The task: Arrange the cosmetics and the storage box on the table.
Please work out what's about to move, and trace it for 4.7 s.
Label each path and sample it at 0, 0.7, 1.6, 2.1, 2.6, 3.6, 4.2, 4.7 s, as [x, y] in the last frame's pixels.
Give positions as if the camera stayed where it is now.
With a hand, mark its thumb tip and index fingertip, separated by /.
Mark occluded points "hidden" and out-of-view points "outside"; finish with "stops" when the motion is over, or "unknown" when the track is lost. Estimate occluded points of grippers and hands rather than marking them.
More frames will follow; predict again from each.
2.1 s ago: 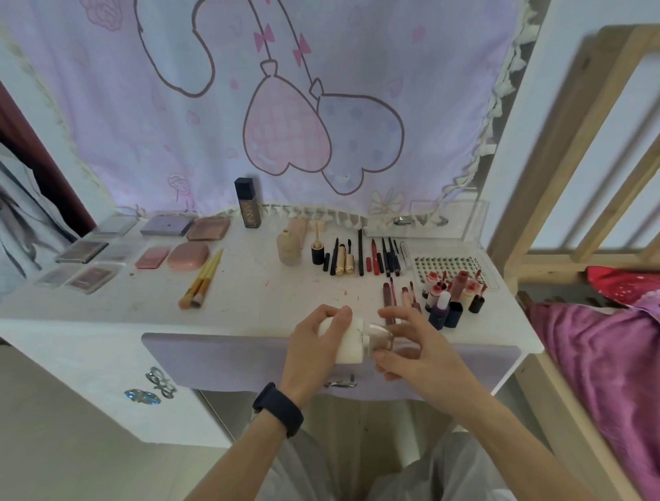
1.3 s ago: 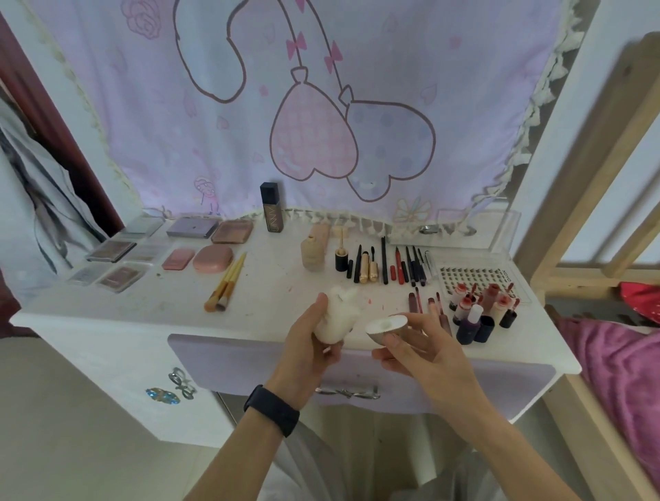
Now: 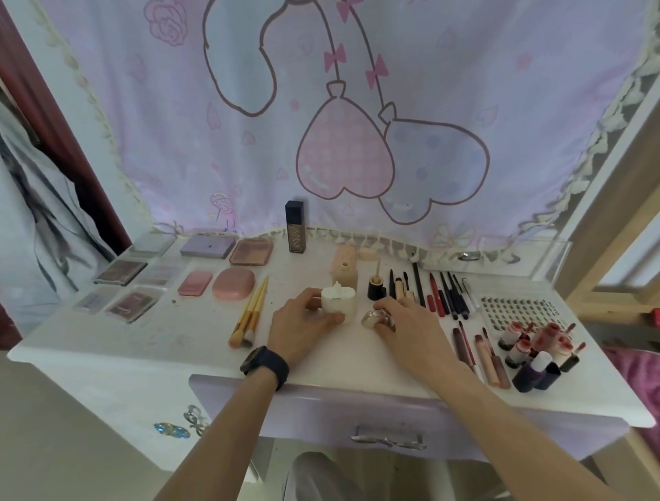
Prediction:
NARS foundation bottle: [297, 237] [297, 237] [297, 237] [302, 241] [299, 273] [451, 389] [444, 386] [438, 374]
black square cap: [295, 212] [295, 212] [295, 212] [289, 214] [307, 221] [496, 388] [488, 381] [478, 361]
left hand: [341, 313]/[329, 294] [345, 318]/[335, 300] [302, 236]/[277, 207] [301, 226]/[283, 203] [303, 245]/[313, 242] [495, 395]/[466, 371] [492, 404]/[459, 372] [482, 384]/[452, 365]
right hand: [377, 319]/[374, 302] [379, 322]/[382, 298] [353, 370]/[355, 347] [350, 371]/[352, 346] [351, 371]/[349, 350] [505, 370]/[487, 383] [487, 359]/[486, 381] [489, 337]/[488, 362]

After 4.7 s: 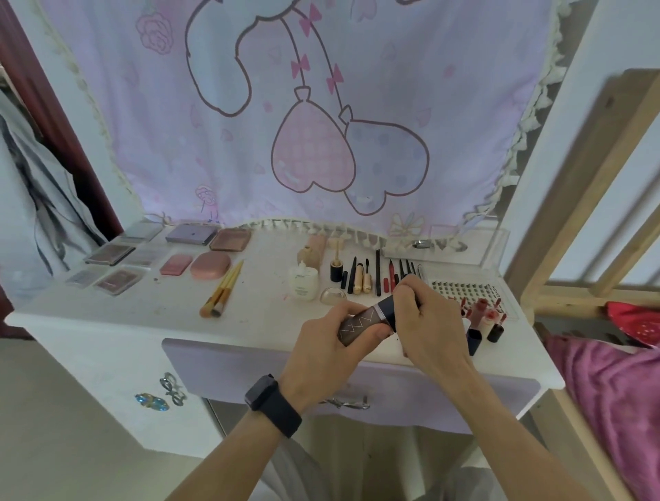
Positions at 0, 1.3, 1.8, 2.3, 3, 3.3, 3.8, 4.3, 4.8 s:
NARS foundation bottle: [359, 324] [285, 312] [294, 309] stops
black square cap: [388, 311] [336, 317] [333, 319] stops
pair of yellow makeup brushes: [222, 290] [222, 290] [222, 290] [222, 290] [222, 290] [222, 290] [224, 289] [268, 299] [263, 307]
left hand: [386, 326]/[371, 316] [293, 308]/[282, 287] [300, 320]/[293, 298] [294, 326]/[290, 306] [293, 327]/[288, 305] [270, 330]/[270, 303] [220, 313]/[227, 289] [267, 329]/[268, 302] [233, 338]/[249, 301]
right hand: [400, 292]/[400, 314] [333, 327]/[340, 314] [331, 327]/[340, 314] [328, 328]/[337, 311] [329, 330]/[340, 320] [337, 347]/[343, 329] [293, 369]/[286, 345] stops

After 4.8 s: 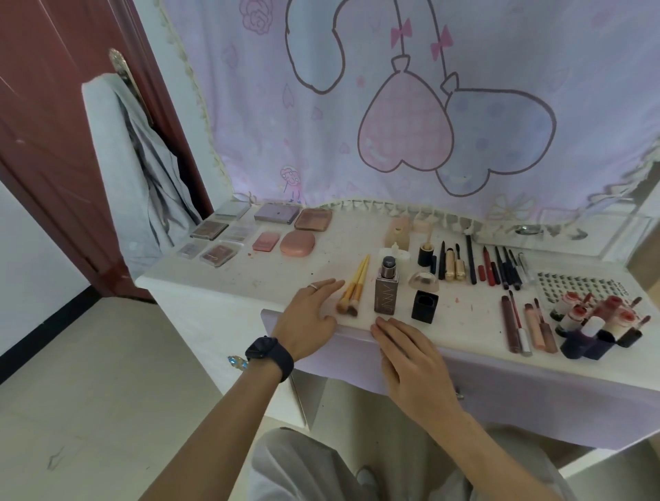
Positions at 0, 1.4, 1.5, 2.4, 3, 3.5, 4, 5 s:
pair of yellow makeup brushes: [354, 287] [369, 281] [369, 280] [363, 290] stops
rounded pink mirror compact: [297, 243] [297, 243] [297, 243] [297, 242] [300, 246] [266, 260] [354, 320] [401, 367]
left hand: [326, 314]/[340, 280] [364, 308]/[369, 286] [365, 308]/[370, 287] [291, 255]/[285, 234] [306, 253]/[296, 237] [257, 265]/[267, 250] [341, 317]/[343, 307] [406, 385]/[400, 339]
right hand: [387, 354]/[379, 328] [387, 353]/[379, 329] [386, 353]/[379, 328] [289, 315]/[290, 294] [286, 314]/[289, 292] [292, 308]/[290, 284] [368, 334]/[368, 313] [408, 388]/[394, 343]

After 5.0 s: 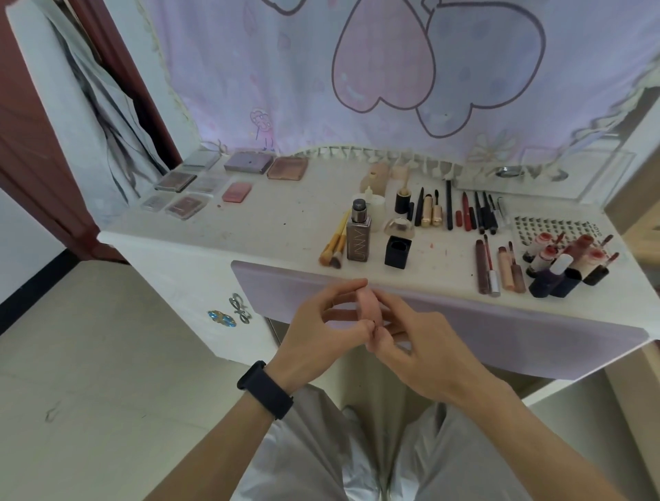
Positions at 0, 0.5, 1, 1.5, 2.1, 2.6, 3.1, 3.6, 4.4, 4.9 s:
rounded pink mirror compact: [368, 310] [346, 308] [305, 308] [266, 309] [261, 306] [260, 281] [289, 203] [331, 190] [333, 187] [347, 172]
left hand: [370, 326]/[368, 283] [346, 311]/[347, 276] [287, 304]/[299, 282] [278, 318]/[261, 288] [275, 328]/[253, 281] [267, 301]/[259, 277] [299, 211]/[277, 196] [339, 194]/[314, 190] [341, 198]/[331, 186] [358, 180]/[346, 172]
right hand: [372, 329]/[363, 287] [358, 317]/[352, 283] [326, 300]/[313, 288] [308, 277]/[292, 285] [304, 273]/[287, 282] [295, 248]/[276, 262] [357, 298]/[355, 280] [373, 294]/[359, 280] [426, 267]/[431, 250] [426, 263]/[432, 250]

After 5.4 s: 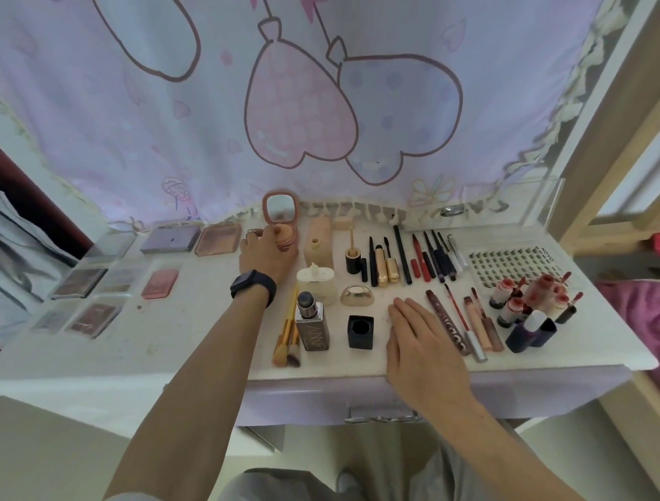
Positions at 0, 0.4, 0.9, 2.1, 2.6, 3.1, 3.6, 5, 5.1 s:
contour palette with translucent pink lid: [218, 239] [218, 239] [218, 239] [218, 239] [218, 239] [224, 247] [189, 248] [266, 410] [281, 409]
left hand: [295, 240]/[277, 231] [285, 253]/[272, 228] [280, 297]/[272, 269] [170, 320]/[171, 298] [192, 260]/[189, 233] [232, 258]/[219, 245] [172, 263]/[179, 241] [287, 469]/[252, 374] [267, 449]/[245, 368]
right hand: [394, 332]/[396, 312] [397, 342]/[399, 315] [440, 338]/[446, 337] [219, 398]/[214, 365] [183, 357]/[199, 331] [186, 354]/[197, 326] [187, 353]/[201, 330] [264, 431]/[265, 390] [271, 424]/[270, 387]

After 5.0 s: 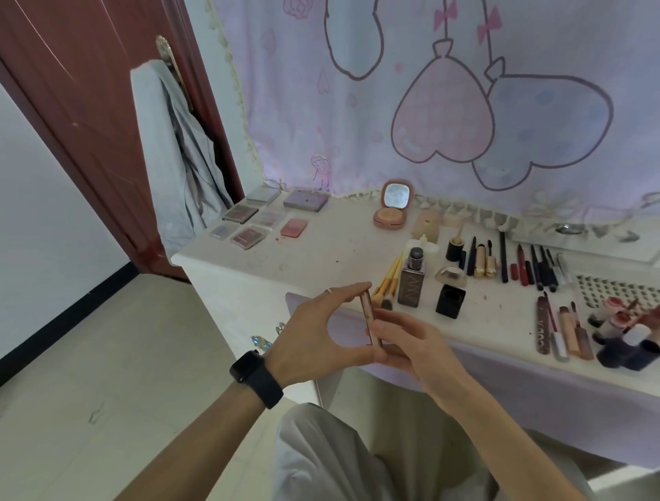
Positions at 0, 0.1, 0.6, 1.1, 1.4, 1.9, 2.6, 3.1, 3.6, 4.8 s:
contour palette with translucent pink lid: [369, 317] [377, 324] [374, 319] [347, 328] [323, 327] [316, 329] [345, 261] [370, 247] [372, 249] [379, 249]
left hand: [384, 348]/[373, 282] [377, 325]/[366, 279] [375, 319]/[368, 291] [331, 322]/[344, 305] [300, 321]/[321, 311] [325, 360]/[322, 296] [363, 271]/[335, 253] [386, 253]/[356, 247] [385, 262]/[359, 236] [328, 276]/[324, 264]
right hand: [371, 322]/[368, 308] [376, 321]/[373, 306] [380, 324]/[367, 303] [389, 293]/[360, 314] [375, 291]/[348, 311] [357, 290]/[327, 308] [449, 344]/[478, 318] [446, 334]/[480, 317] [449, 331]/[482, 311] [399, 363]/[399, 353]

